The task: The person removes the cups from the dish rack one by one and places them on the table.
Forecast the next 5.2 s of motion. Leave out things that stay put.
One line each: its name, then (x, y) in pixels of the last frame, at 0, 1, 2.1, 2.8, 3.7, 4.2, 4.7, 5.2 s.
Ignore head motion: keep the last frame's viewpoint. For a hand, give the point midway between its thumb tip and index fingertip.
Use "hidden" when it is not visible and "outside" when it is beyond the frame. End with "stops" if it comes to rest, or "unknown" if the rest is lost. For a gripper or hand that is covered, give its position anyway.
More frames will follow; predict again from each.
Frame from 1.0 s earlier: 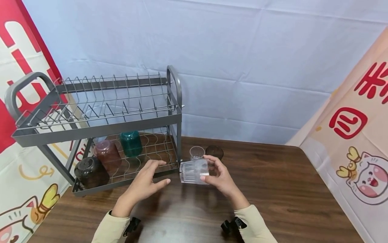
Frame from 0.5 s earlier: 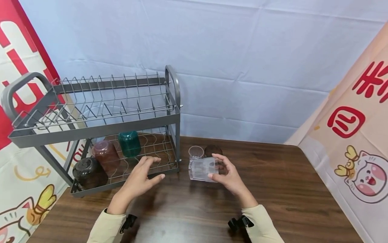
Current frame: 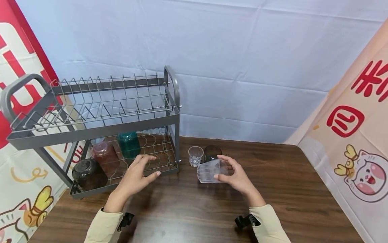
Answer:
large clear faceted glass: (211, 171) (222, 169) (230, 162) (231, 160) stops
left hand: (162, 165) (152, 158) (147, 147) (143, 142) (140, 140) (140, 135) stops
right hand: (221, 166) (227, 163) (232, 155) (232, 153) (230, 150) stops

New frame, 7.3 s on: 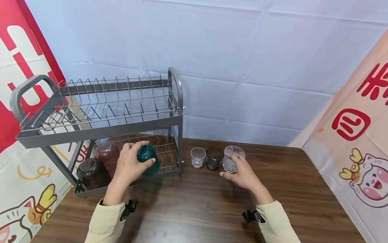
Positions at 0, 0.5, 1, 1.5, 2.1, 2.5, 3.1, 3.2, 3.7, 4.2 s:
teal cup: (149, 160) (152, 164) (158, 168) (163, 167) (168, 167) (174, 169) (181, 171) (181, 171) (185, 172) (187, 173)
left hand: (155, 151) (160, 156) (166, 161) (166, 162) (167, 162) (171, 165) (176, 167) (177, 168) (180, 169) (181, 171)
right hand: (227, 163) (224, 167) (221, 169) (219, 170) (214, 170) (212, 170) (206, 171) (205, 170) stops

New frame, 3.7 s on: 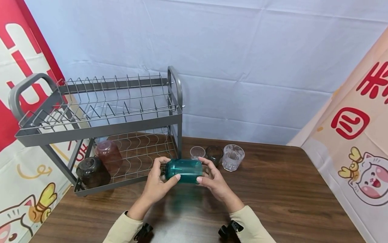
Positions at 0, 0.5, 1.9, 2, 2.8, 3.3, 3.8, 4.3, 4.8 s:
teal cup: (184, 171) (186, 172) (192, 170) (194, 169) (202, 168) (202, 169) (200, 170) stops
left hand: (179, 168) (181, 169) (177, 166) (175, 166) (162, 162) (157, 160) (152, 157) (145, 154) (140, 153)
right hand: (203, 167) (202, 167) (208, 166) (210, 165) (210, 161) (205, 162) (201, 163) (200, 162) (198, 161)

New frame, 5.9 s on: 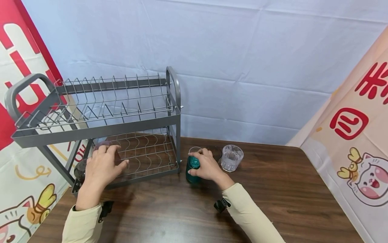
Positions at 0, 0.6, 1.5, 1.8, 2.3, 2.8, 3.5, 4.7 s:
tall smoky black cup: (84, 173) (87, 173) (91, 173) (91, 173) (93, 172) (94, 168) (102, 167) (121, 164)
left hand: (128, 154) (120, 155) (110, 158) (105, 161) (102, 161) (103, 157) (110, 157) (123, 157)

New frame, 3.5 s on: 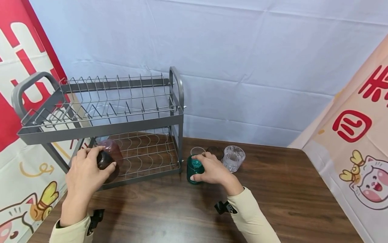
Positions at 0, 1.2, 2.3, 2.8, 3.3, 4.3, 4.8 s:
tall smoky black cup: (105, 165) (125, 162) (149, 163) (159, 163) (165, 165) (180, 169) (183, 169)
left hand: (113, 155) (126, 156) (146, 160) (155, 162) (162, 163) (176, 166) (178, 167)

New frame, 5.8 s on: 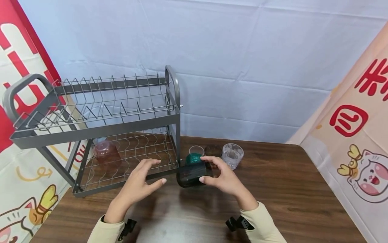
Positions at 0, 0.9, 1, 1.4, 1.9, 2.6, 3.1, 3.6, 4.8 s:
tall smoky black cup: (193, 174) (208, 179) (208, 179) (211, 177) (212, 175) (212, 173) (212, 171) stops
left hand: (168, 171) (148, 162) (146, 161) (140, 158) (131, 154) (121, 149) (119, 147) (117, 146) (115, 144)
right hand: (205, 168) (211, 172) (212, 172) (213, 171) (214, 168) (212, 166) (212, 164) (211, 163) (211, 159)

